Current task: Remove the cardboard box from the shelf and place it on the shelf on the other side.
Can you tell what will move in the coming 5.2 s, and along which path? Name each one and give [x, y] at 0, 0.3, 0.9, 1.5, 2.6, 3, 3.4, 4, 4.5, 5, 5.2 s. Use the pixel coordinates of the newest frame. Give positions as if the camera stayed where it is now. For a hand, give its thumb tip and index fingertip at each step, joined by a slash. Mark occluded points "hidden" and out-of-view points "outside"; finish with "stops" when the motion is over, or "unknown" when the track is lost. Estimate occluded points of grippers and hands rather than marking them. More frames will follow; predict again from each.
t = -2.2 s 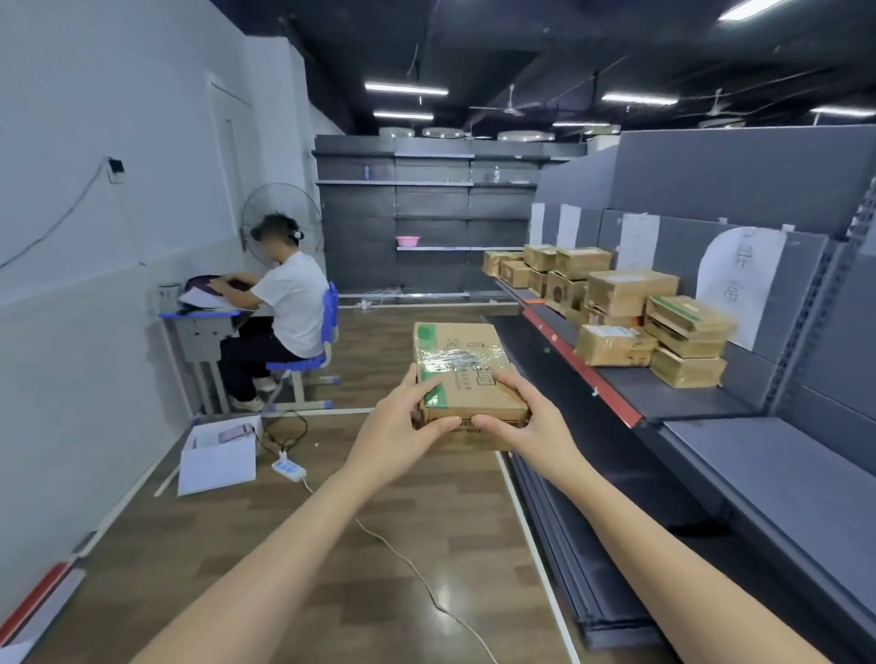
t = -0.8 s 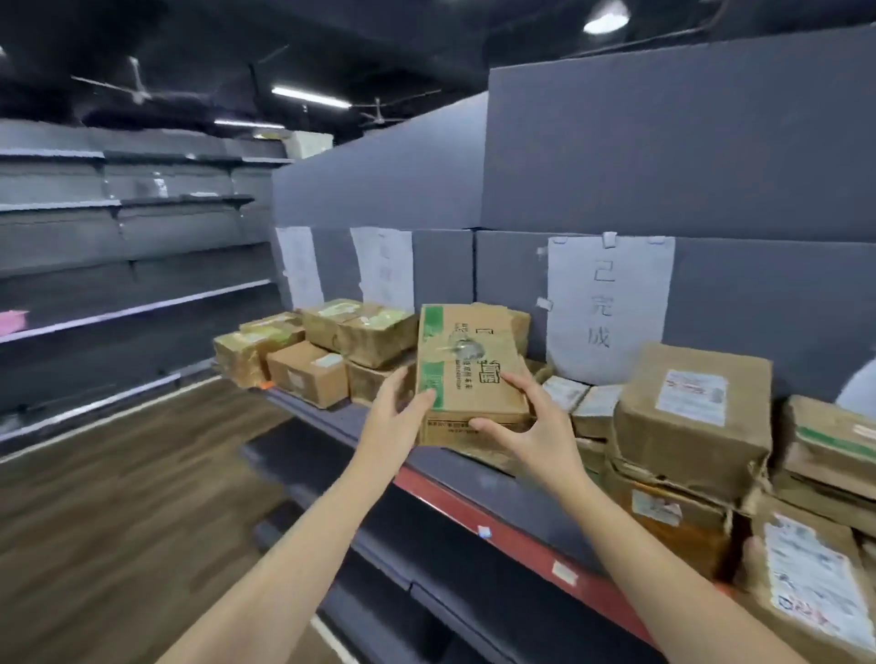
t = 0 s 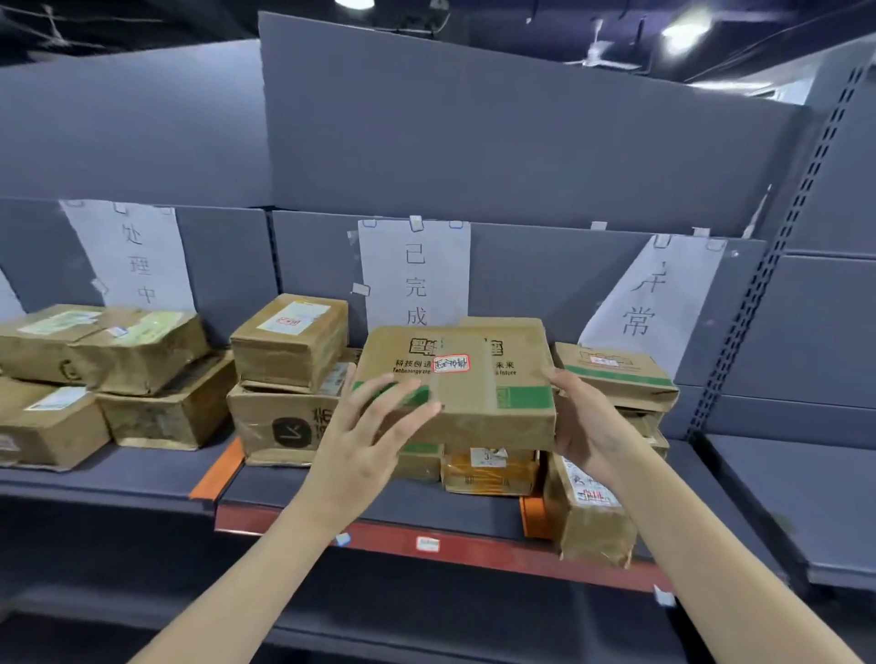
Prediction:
taped cardboard box with green stripe: [456, 385] [465, 383] [492, 393] [474, 396] outside outside outside outside outside outside outside
left hand: [409, 427]/[430, 395] [413, 409]/[366, 343] [419, 363]/[401, 287] [390, 382]/[373, 334] outside outside outside outside outside outside outside
right hand: [534, 369]/[512, 371] [551, 397]/[547, 358] [504, 377]/[563, 281] [508, 434]/[564, 364] outside outside outside outside outside/[9, 326] outside/[21, 333] outside

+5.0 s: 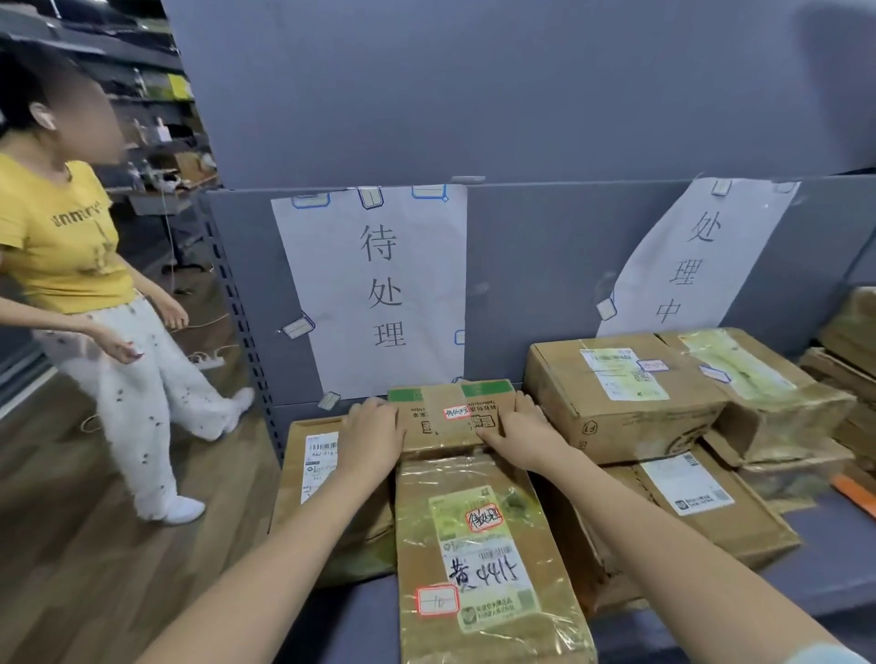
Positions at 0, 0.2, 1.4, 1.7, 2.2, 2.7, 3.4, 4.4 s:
taped cardboard box with green stripe: [452, 416] [474, 415] hidden hidden hidden hidden hidden hidden
left hand: [403, 419]/[397, 417] [445, 385]/[441, 364] outside outside outside outside outside outside
right hand: [478, 424]/[499, 397] [506, 383]/[516, 354] outside outside outside outside outside outside

